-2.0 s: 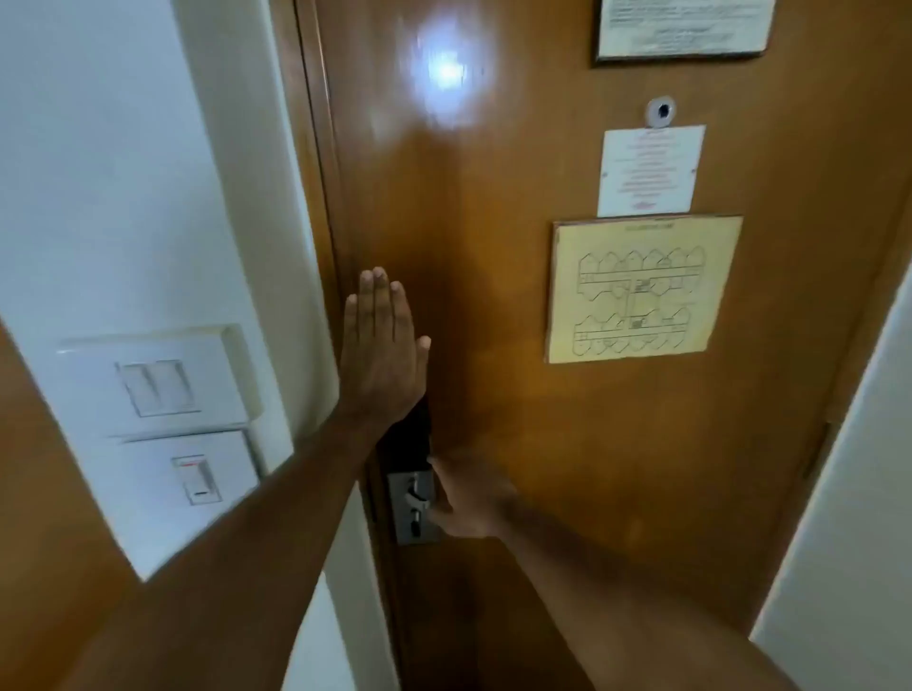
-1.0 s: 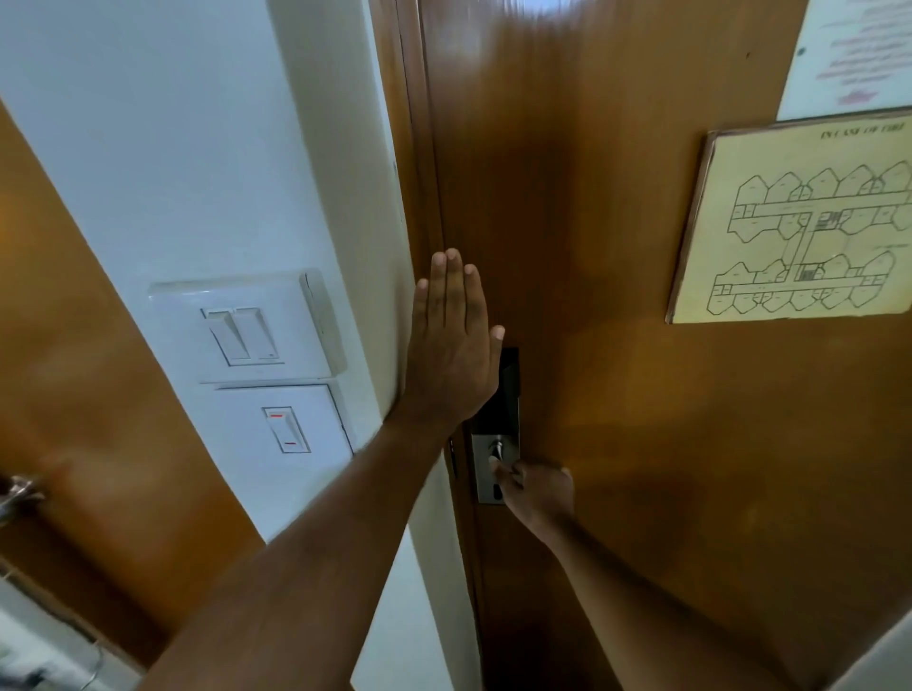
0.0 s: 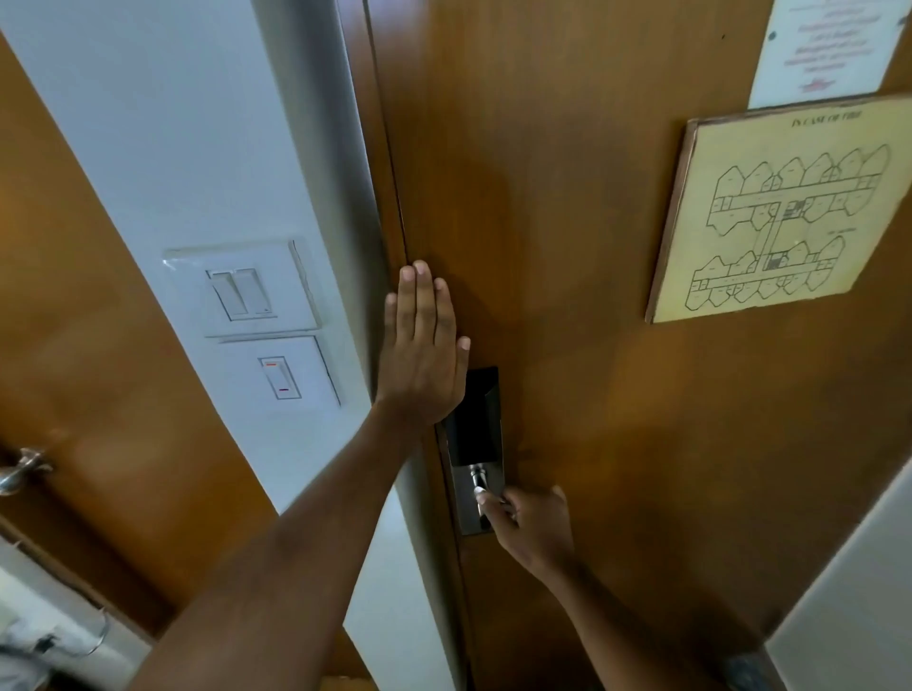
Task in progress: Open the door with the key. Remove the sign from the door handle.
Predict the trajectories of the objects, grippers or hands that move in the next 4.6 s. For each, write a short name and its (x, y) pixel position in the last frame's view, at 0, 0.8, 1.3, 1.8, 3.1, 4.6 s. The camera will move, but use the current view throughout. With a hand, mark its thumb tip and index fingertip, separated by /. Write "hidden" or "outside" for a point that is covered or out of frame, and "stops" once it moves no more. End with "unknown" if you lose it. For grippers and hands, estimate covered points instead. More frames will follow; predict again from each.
brown wooden door: (634, 370) (662, 435) (751, 479) (904, 580) outside (665, 438)
white door hanger sign: hidden hidden hidden outside (597, 648) (401, 607)
left hand: (461, 329)/(435, 276) (532, 498)/(497, 413) outside/(519, 580) outside (664, 609)/(696, 611) (388, 574)/(392, 572)
right hand: (479, 495)/(513, 528) (544, 596)/(590, 667) outside outside outside (567, 581)/(557, 634)

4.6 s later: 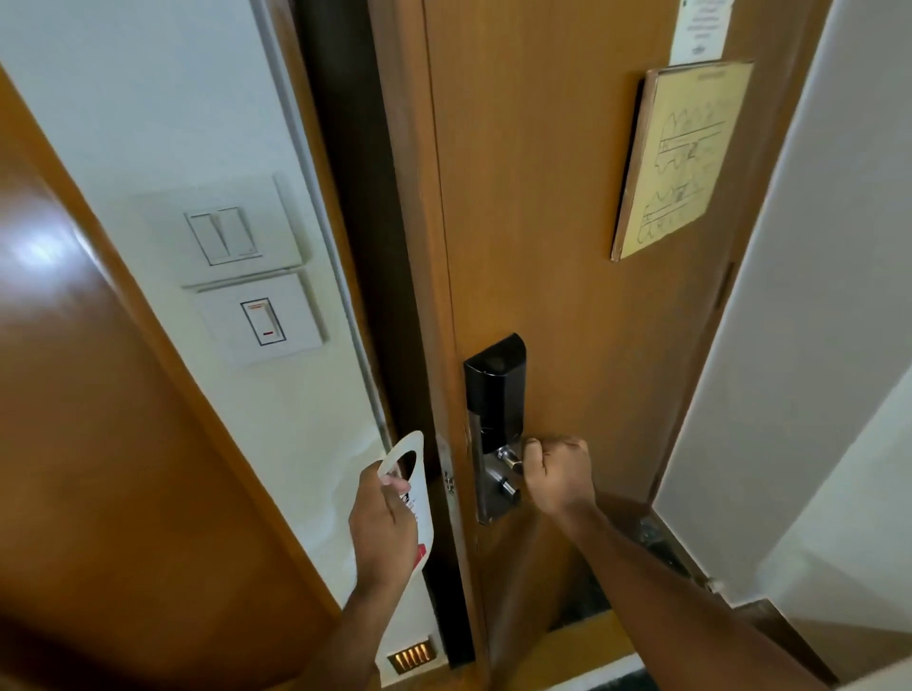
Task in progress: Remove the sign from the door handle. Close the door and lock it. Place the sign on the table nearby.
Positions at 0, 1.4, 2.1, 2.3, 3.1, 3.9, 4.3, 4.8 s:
brown wooden door: (584, 313) (527, 277) (518, 270) (517, 269) (525, 275) stops
white door hanger sign: (412, 502) (428, 422) (423, 416) (423, 414) (425, 406) (530, 406) (576, 440) (692, 484)
left hand: (394, 479)/(398, 475) (409, 411)/(422, 410) (401, 407)/(415, 409) (402, 406)/(414, 408) (405, 396)/(416, 397) (518, 404)/(498, 394) (499, 455)/(501, 451) (598, 483)/(600, 473)
right hand: (537, 436)/(537, 476) (440, 363)/(439, 384) (430, 352)/(429, 377) (428, 356)/(429, 377) (429, 350)/(429, 364) (560, 376)/(556, 373) (640, 405)/(634, 409) (762, 497)/(774, 480)

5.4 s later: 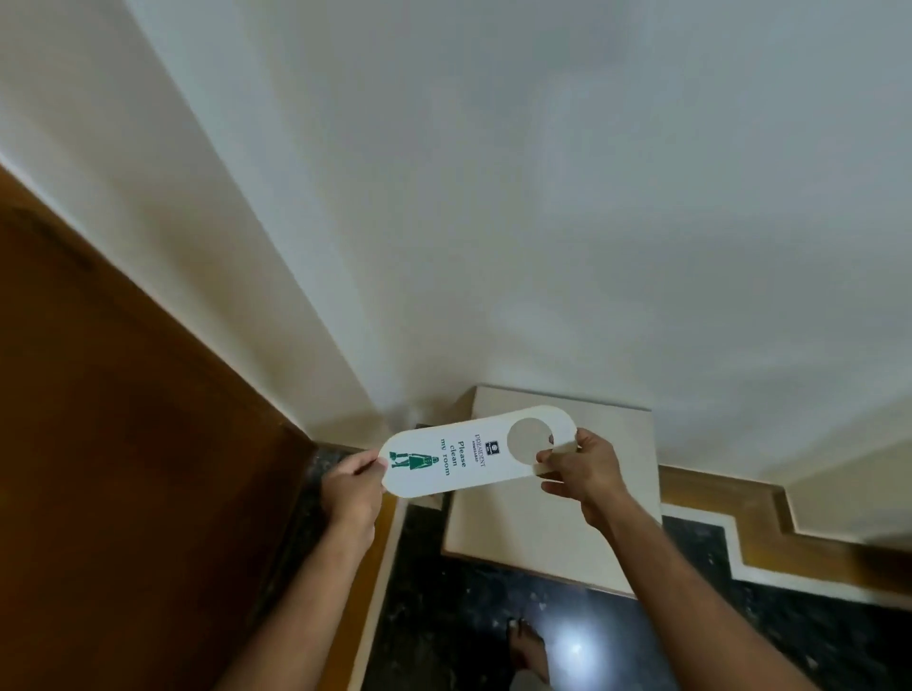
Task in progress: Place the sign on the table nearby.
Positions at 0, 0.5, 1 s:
white door hanger sign: (477, 452) (533, 486) (536, 500)
left hand: (385, 467)/(377, 455) (475, 489)/(473, 474) (489, 505)/(482, 485)
right hand: (542, 463)/(549, 445) (579, 506)/(586, 502) (575, 519)/(596, 524)

